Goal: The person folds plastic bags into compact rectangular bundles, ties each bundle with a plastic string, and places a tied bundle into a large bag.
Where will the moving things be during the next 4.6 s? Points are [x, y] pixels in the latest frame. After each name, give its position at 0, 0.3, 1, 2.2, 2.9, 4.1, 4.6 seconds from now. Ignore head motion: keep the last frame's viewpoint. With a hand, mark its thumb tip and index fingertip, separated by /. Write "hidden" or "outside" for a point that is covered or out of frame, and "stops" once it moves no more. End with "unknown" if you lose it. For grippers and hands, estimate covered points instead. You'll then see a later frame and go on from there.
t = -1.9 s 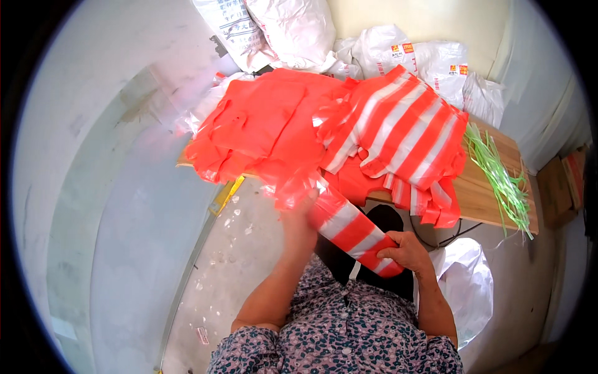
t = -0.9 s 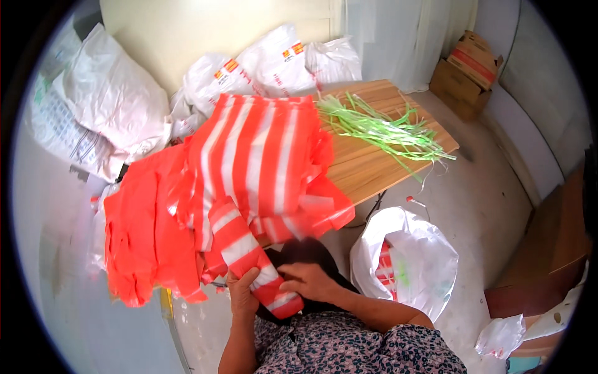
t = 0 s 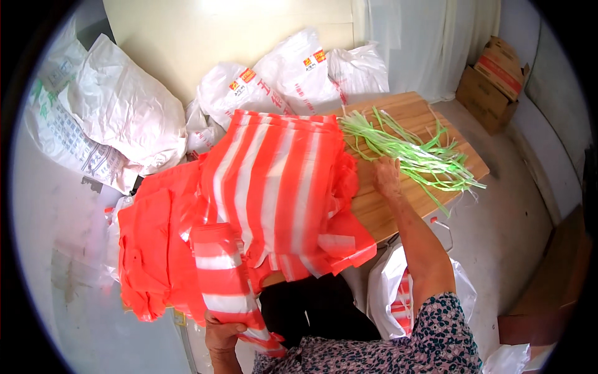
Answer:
folded red-and-white striped plastic bag bundle: [227, 288] [246, 291] [311, 327] [315, 325] [313, 324] [304, 331] [303, 329]
green plastic string: hidden [372, 169] [293, 292] [282, 301] [333, 336] [302, 315] [316, 332]
left hand: [245, 329]/[231, 296] [257, 336]/[243, 302] [301, 345]/[309, 315] [308, 338]/[318, 319] [311, 323]/[313, 314] [316, 319]/[321, 319] [307, 328]/[318, 326]
right hand: [373, 172]/[374, 163] [381, 182]/[377, 176] [324, 313]/[324, 298] [333, 335]/[333, 333] [347, 353]/[338, 336] [293, 288]/[280, 274] [341, 291]/[338, 283]

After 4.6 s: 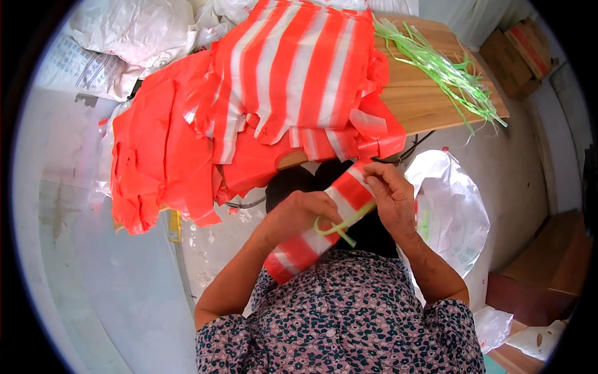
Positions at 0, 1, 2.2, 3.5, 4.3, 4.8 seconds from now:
green plastic string: [338, 227] [333, 214] [330, 215] [337, 220] [338, 215] [340, 215]
left hand: [328, 222]/[341, 220] [309, 198]/[309, 202] [330, 220]/[326, 215] [328, 215]/[331, 205] stops
right hand: [371, 179]/[367, 169] [354, 226]/[352, 221] [340, 224]/[340, 217] [346, 196]/[343, 188] [349, 204]/[338, 192] [348, 205]/[343, 197]

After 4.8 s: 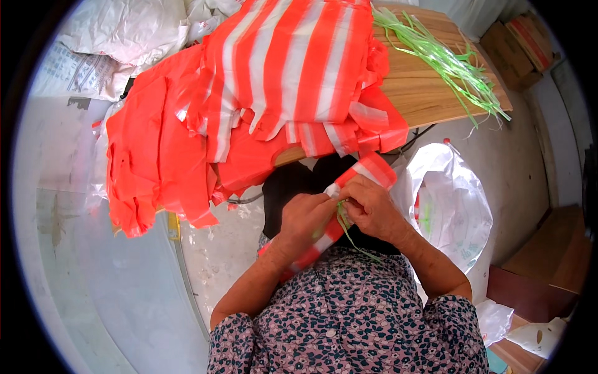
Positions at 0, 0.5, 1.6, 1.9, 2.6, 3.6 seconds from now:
folded red-and-white striped plastic bag bundle: [331, 219] [333, 218] [333, 212] [331, 217] [327, 206] [323, 211]
left hand: [329, 213]/[334, 202] [331, 214]/[335, 204] [323, 225]/[325, 221] [316, 229]/[303, 199] [293, 232]/[299, 215] [261, 222]/[256, 203]
right hand: [348, 202]/[342, 194] [354, 198]/[344, 193] [369, 192]/[365, 185] [374, 170]/[377, 158] [402, 195]/[398, 193] [389, 197]/[384, 180]

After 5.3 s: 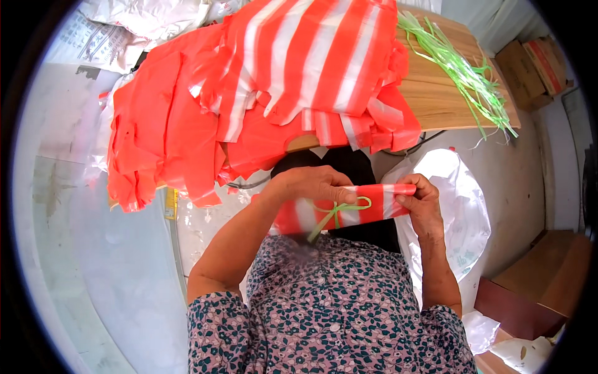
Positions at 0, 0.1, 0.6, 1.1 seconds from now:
green plastic string: [335, 210] [333, 211] [330, 212] [349, 183]
left hand: [350, 205]/[347, 198] [349, 208]/[342, 202] [353, 214]/[344, 203] [340, 232]/[351, 181]

